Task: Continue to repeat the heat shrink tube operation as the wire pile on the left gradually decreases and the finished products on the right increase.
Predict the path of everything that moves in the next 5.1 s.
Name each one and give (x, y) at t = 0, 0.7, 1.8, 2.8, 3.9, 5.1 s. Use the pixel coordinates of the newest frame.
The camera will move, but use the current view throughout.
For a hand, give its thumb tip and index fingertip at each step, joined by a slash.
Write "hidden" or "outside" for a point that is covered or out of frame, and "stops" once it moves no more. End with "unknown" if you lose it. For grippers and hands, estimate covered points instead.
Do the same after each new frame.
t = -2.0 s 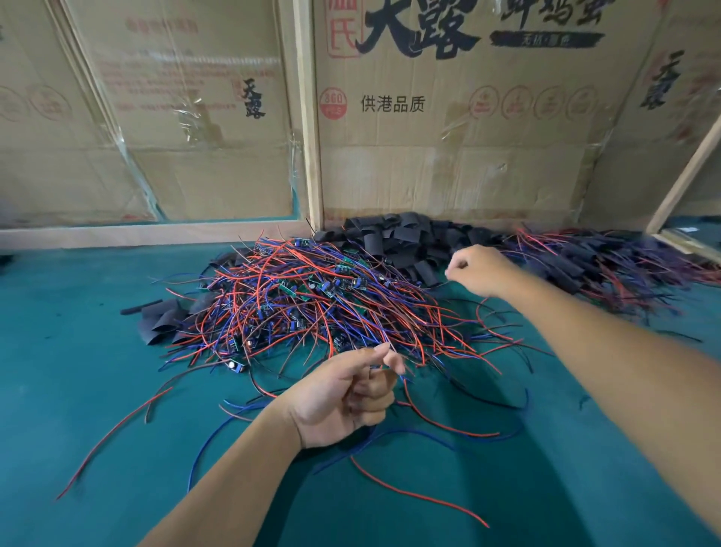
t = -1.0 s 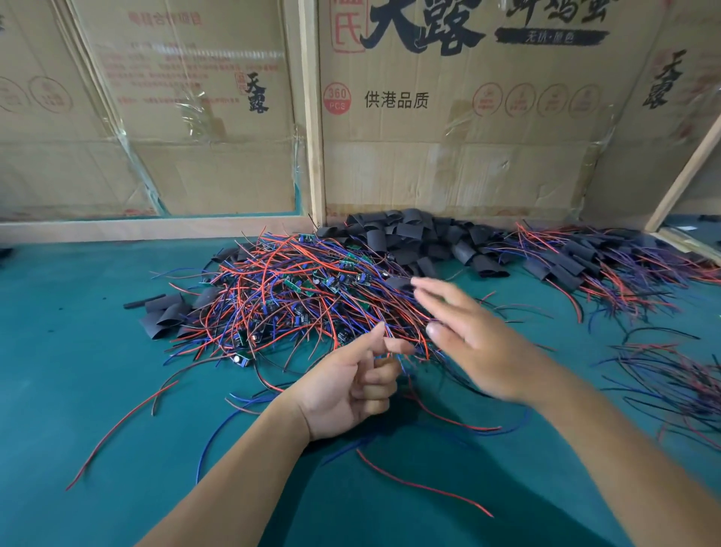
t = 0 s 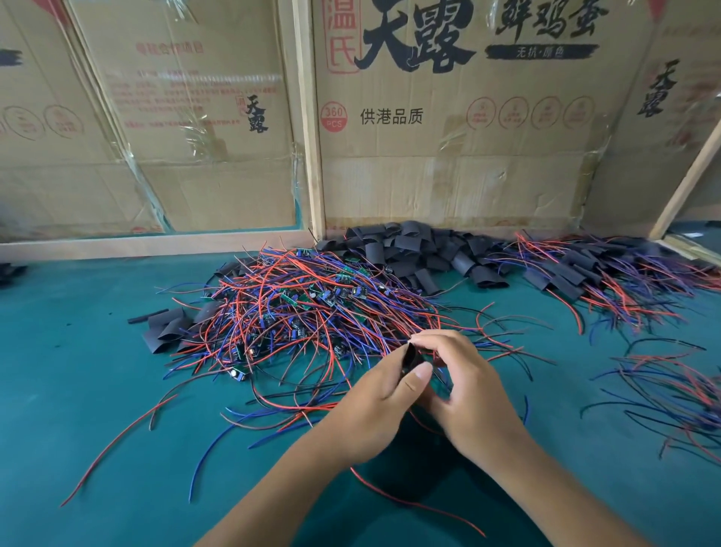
black heat shrink tube: (410, 358) (433, 344) (431, 346) (387, 396) (434, 345) (430, 346)
small circuit board with wires: hidden hidden (321, 314) (284, 320) (409, 340) (411, 345)
left hand: (428, 362)/(446, 355) (362, 295)/(372, 281) (324, 286)/(331, 283) (273, 284)/(282, 286) (398, 329)/(403, 333) (400, 341)/(405, 344)
right hand: (414, 381)/(410, 343) (425, 361)/(430, 336) (424, 363)/(425, 339) (387, 406)/(376, 380) (428, 360)/(427, 332) (427, 360)/(425, 332)

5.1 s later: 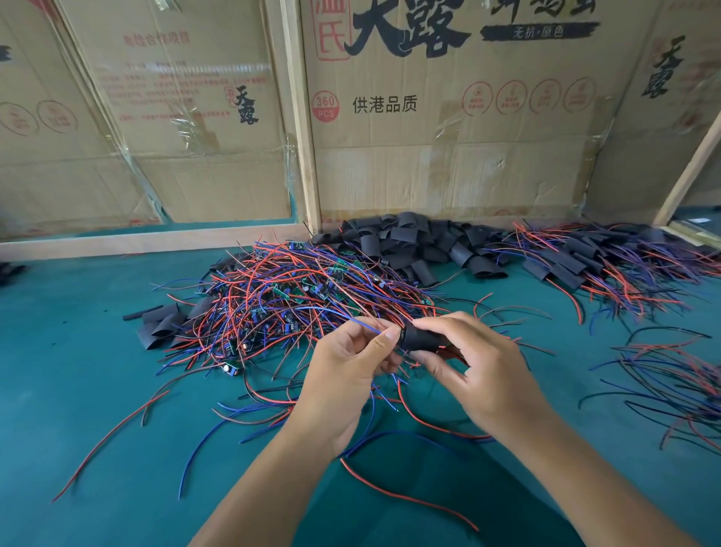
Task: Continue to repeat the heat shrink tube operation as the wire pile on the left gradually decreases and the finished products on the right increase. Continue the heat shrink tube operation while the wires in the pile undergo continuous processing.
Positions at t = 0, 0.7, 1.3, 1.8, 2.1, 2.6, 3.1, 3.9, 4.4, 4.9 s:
black heat shrink tube: (421, 337) (415, 348) (411, 351) (524, 243) hidden hidden hidden hidden hidden hidden
small circuit board with wires: (402, 336) (407, 347) (408, 351) (518, 241) hidden hidden hidden hidden hidden hidden
black heat shrink tube: (422, 272) (422, 272) (422, 272) (422, 272) (422, 272) (417, 297) (412, 327) (431, 336) stops
left hand: (391, 332)/(396, 336) (395, 346)/(391, 351) (393, 343)/(397, 353) (383, 328)/(398, 340) (389, 331)/(401, 346) (404, 341)/(417, 359) (392, 338)/(399, 354) (348, 320)/(351, 335) (295, 327)/(288, 304) (276, 302)/(281, 298)
right hand: (418, 351)/(417, 323) (409, 362)/(407, 337) (416, 362)/(411, 340) (517, 246)/(525, 237) (553, 202)/(559, 212) (406, 274)/(414, 283) (417, 312)/(409, 304) (422, 348)/(424, 325) (417, 352)/(419, 328) (417, 352)/(421, 326)

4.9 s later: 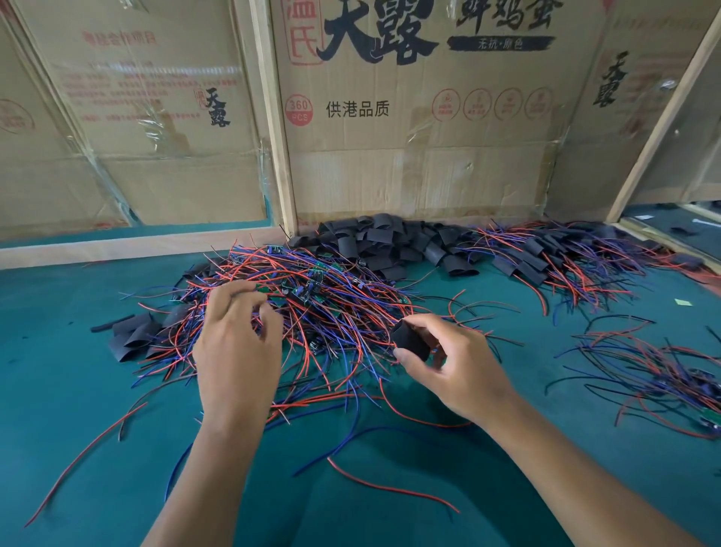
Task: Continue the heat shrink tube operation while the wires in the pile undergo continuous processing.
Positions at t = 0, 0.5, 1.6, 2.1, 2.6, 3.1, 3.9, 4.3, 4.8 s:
small circuit board with wires: (259, 307) (232, 296) (271, 289) (261, 290) (269, 294) (327, 317) (373, 327) (378, 326) (383, 329)
left hand: (258, 308)/(263, 303) (242, 289)/(227, 292) (256, 283)/(264, 274) (250, 282)/(259, 275) (266, 285)/(273, 280) (321, 304)/(322, 303) (362, 318)/(361, 329) (369, 320)/(367, 334) (376, 334)/(376, 337)
right hand: (398, 351)/(402, 325) (397, 353)/(398, 328) (394, 346)/(390, 313) (393, 352)/(393, 319) (390, 350)/(398, 330) (383, 352)/(391, 322) (388, 354)/(387, 321) (392, 347)/(391, 310) (393, 349)/(388, 309)

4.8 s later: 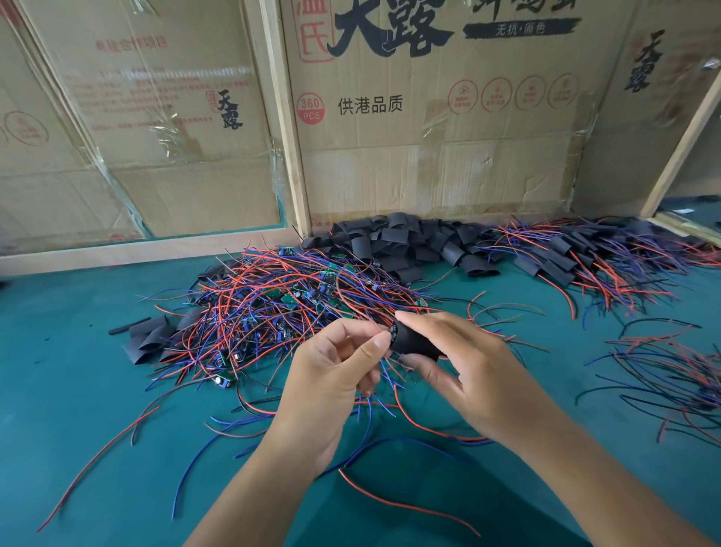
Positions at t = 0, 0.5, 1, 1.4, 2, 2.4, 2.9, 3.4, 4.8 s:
black heat shrink tube: (415, 339) (410, 346) (414, 354) (457, 306) hidden hidden hidden hidden hidden
small circuit board with wires: (395, 335) (402, 344) (406, 354) (450, 305) hidden hidden hidden hidden hidden
black heat shrink tube: (474, 265) (474, 265) (474, 265) (474, 265) (474, 265) (474, 265) (474, 265) (457, 267) (398, 361)
left hand: (388, 341)/(388, 344) (385, 346)/(381, 346) (388, 355)/(381, 351) (370, 340)/(370, 343) (369, 344)/(371, 343) (366, 341)/(369, 342) (375, 344)/(377, 346) (377, 346)/(383, 349) (391, 369)/(384, 356)
right hand: (406, 356)/(401, 313) (404, 363)/(397, 322) (412, 370)/(407, 345) (449, 311)/(454, 301) (540, 266)/(537, 254) (493, 284)/(484, 265) (480, 271)/(478, 253) (458, 277)/(458, 254) (397, 357)/(380, 361)

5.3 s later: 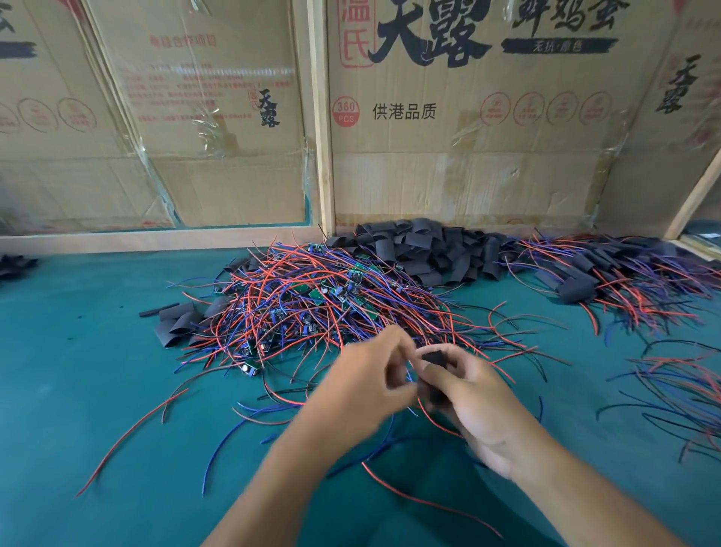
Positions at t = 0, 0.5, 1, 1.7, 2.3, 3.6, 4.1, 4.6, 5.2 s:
black heat shrink tube: (433, 363) (433, 372) (452, 349) (459, 341) (451, 341) (469, 334) (440, 346) (451, 342) (445, 349)
small circuit board with wires: (248, 368) (251, 364) (272, 343) (286, 295) (300, 296) (333, 307) (384, 353) (407, 341) (423, 344)
left hand: (421, 387)/(409, 365) (246, 374)/(245, 360) (289, 350)/(282, 339) (313, 296)/(295, 289) (326, 293)/(321, 279) (360, 309)/(364, 298) (404, 362)/(417, 334) (416, 356)/(406, 338) (418, 359)/(419, 344)
right hand: (412, 366)/(409, 360) (410, 368)/(405, 364) (434, 335)/(425, 330) (435, 348)/(431, 334) (428, 350)/(431, 343) (438, 334)/(449, 335) (418, 356)/(418, 317) (425, 349)/(426, 310) (423, 366)/(418, 315)

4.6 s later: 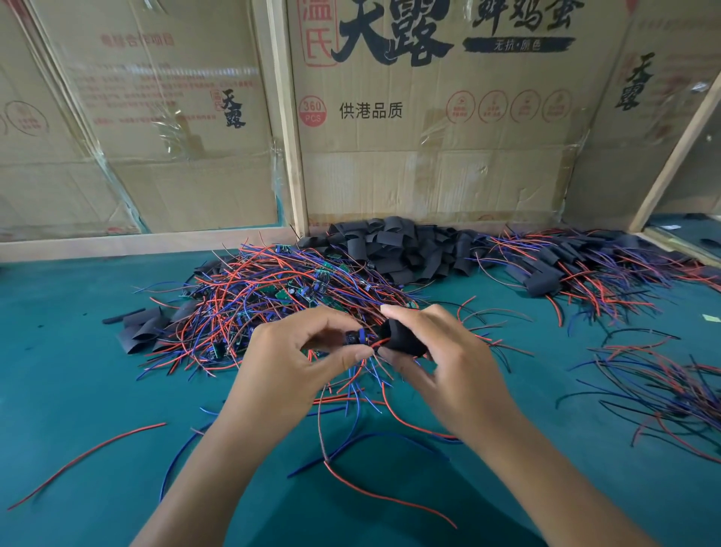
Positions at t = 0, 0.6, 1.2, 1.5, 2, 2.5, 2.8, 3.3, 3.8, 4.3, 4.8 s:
black heat shrink tube: (403, 337) (397, 344) (398, 349) (398, 354) (478, 288) (539, 270) (569, 261) stops
small circuit board with wires: (357, 337) (374, 340) (386, 349) (392, 354) (473, 287) hidden hidden hidden hidden hidden hidden
black heat shrink tube: hidden hidden hidden hidden hidden hidden hidden hidden (379, 357) (382, 357) (443, 336)
left hand: (370, 352)/(361, 335) (374, 355)/(373, 340) (366, 353)/(377, 355) (366, 357)/(381, 361) (358, 354)/(366, 364) (386, 384)/(389, 390) (389, 392)/(390, 398) (371, 366)/(374, 365) (396, 370)/(377, 356) (375, 363)/(368, 327) (320, 337)/(302, 351)
right hand: (383, 345)/(384, 306) (380, 362)/(376, 311) (378, 365)/(377, 307) (382, 372)/(376, 310) (455, 297)/(472, 293) (488, 238)/(490, 248) (405, 269)/(412, 281) (387, 248)/(418, 277) (395, 342)/(378, 342) (384, 348)/(381, 344) (433, 325)/(426, 332)

